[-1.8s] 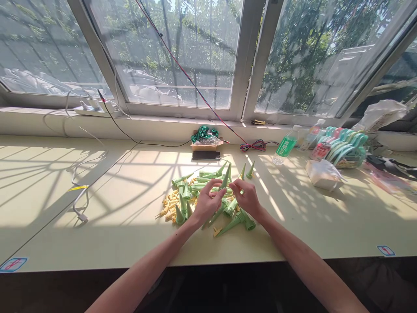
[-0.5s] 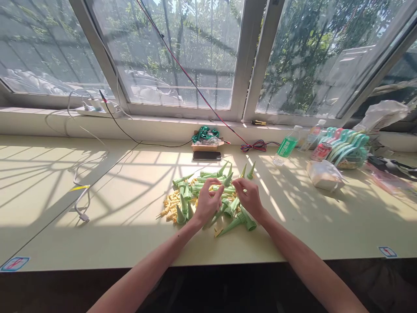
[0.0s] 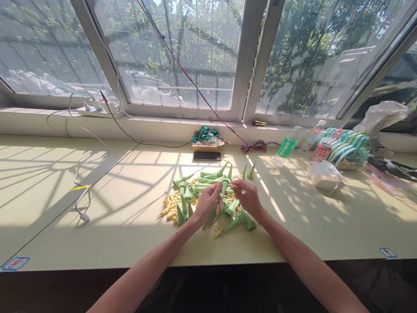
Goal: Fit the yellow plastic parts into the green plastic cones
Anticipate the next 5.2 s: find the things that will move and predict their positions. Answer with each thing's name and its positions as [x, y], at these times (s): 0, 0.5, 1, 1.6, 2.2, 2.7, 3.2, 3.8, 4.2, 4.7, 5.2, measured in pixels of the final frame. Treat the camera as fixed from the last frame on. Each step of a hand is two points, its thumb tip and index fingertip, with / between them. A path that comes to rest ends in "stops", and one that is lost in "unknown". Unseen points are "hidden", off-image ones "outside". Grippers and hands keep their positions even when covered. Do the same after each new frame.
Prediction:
green plastic cone: [225, 184] [227, 189] [229, 189] [230, 182] [227, 188] [228, 185] [229, 181] [229, 188] [230, 191] [234, 196] [232, 194]
left hand: [225, 184]/[228, 194] [228, 188]/[229, 188] [232, 196]/[229, 187] [224, 184]/[228, 197] [224, 185]/[229, 198] [232, 194]/[234, 183] [226, 185]/[227, 195] [228, 188]/[231, 199] [229, 189]/[233, 192] [233, 193]/[232, 189] [229, 187]/[228, 202]
right hand: [232, 185]/[231, 190] [233, 185]/[231, 187] [235, 183]/[239, 195] [238, 182]/[237, 191] [233, 187]/[232, 191] [234, 184]/[240, 195] [236, 183]/[237, 192] [234, 186]/[232, 191] [235, 186]/[236, 195] [235, 187]/[239, 197] [235, 186]/[235, 194]

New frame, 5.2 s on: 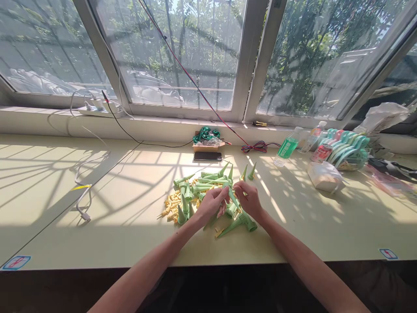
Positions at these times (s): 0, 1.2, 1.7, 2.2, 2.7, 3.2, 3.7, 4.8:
green plastic cone: [232, 195] [229, 184] [226, 186] [229, 189] [230, 184] [228, 182] [229, 191] [227, 186]
left hand: [229, 188]/[228, 203] [225, 184]/[226, 198] [223, 183]/[230, 200] [228, 187]/[229, 195] [233, 195]/[232, 183] [224, 183]/[226, 200] [230, 189]/[231, 190] [223, 183]/[232, 201]

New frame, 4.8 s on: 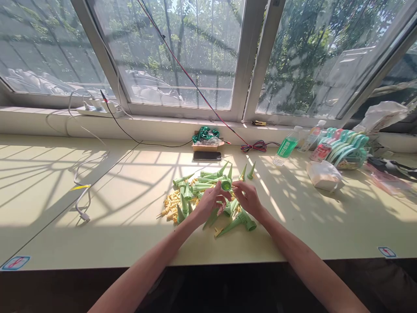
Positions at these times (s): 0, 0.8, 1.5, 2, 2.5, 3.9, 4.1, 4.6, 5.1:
left hand: [222, 182]/[231, 200] [233, 197]/[232, 184] [225, 184]/[230, 204] [232, 191]/[230, 197] [232, 192]/[229, 184] [226, 183]/[234, 198] [227, 186]/[232, 199] [233, 194]/[234, 188] [228, 190]/[228, 183]
right hand: [234, 187]/[231, 191] [237, 182]/[241, 194] [232, 187]/[233, 195] [234, 186]/[237, 196] [236, 183]/[238, 192] [234, 189]/[233, 194] [234, 187]/[235, 196] [233, 186]/[239, 196] [234, 182]/[238, 194]

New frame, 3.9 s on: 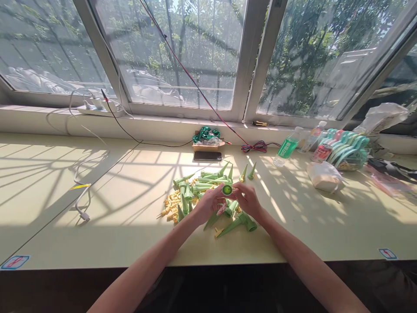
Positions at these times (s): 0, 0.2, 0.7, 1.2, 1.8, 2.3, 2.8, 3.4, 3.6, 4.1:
green plastic cone: [227, 190] [229, 191] [228, 183] [229, 181] [227, 188] [229, 189] [228, 188] [229, 185] [232, 182] [227, 191]
left hand: [226, 184]/[234, 198] [228, 187]/[232, 200] [233, 194]/[234, 188] [229, 190]/[229, 183] [226, 185]/[226, 202] [235, 196]/[227, 197] [235, 197]/[228, 198] [232, 193]/[229, 190] [229, 188]/[226, 191] [225, 184]/[228, 199]
right hand: [234, 189]/[233, 195] [235, 188]/[235, 197] [234, 186]/[239, 196] [234, 183]/[239, 194] [232, 187]/[231, 195] [233, 186]/[237, 196] [234, 185]/[237, 196] [235, 183]/[237, 195] [238, 181]/[238, 193] [233, 187]/[234, 196]

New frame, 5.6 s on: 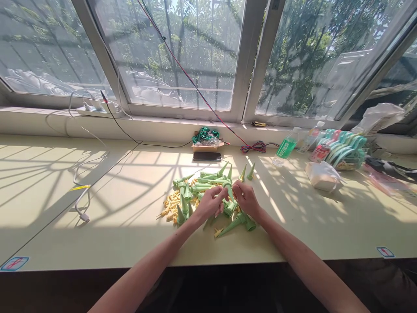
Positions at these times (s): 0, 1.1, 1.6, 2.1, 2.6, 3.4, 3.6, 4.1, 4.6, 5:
green plastic cone: [229, 190] [232, 184] [227, 193] [228, 185] [227, 184] [227, 184] [227, 184] [228, 183] [223, 180] [226, 184]
left hand: [229, 188]/[227, 200] [224, 184]/[227, 197] [227, 189]/[230, 197] [230, 195]/[235, 187] [229, 191]/[234, 185] [228, 193]/[236, 191] [229, 193]/[237, 192] [229, 193]/[233, 200] [229, 189]/[228, 196] [229, 191]/[227, 193]
right hand: [234, 186]/[237, 196] [238, 184]/[239, 196] [233, 189]/[235, 198] [232, 186]/[235, 198] [231, 187]/[237, 198] [226, 196]/[236, 203] [224, 198]/[236, 205] [224, 197]/[236, 204] [228, 189]/[237, 198] [236, 180]/[236, 185]

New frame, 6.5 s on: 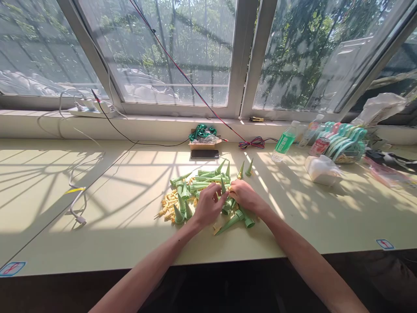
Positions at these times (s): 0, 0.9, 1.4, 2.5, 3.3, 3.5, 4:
green plastic cone: [223, 187] [212, 180] [210, 179] [211, 174] [216, 174] stops
left hand: [229, 192]/[222, 199] [221, 187]/[222, 188] [218, 185]/[220, 187] [218, 180]/[217, 191] [224, 185]/[226, 180] [222, 182]/[225, 180] [226, 188]/[225, 177]
right hand: [229, 192]/[231, 199] [235, 178]/[234, 182] [237, 180]/[233, 180] [233, 182]/[229, 182] [229, 184]/[226, 184] stops

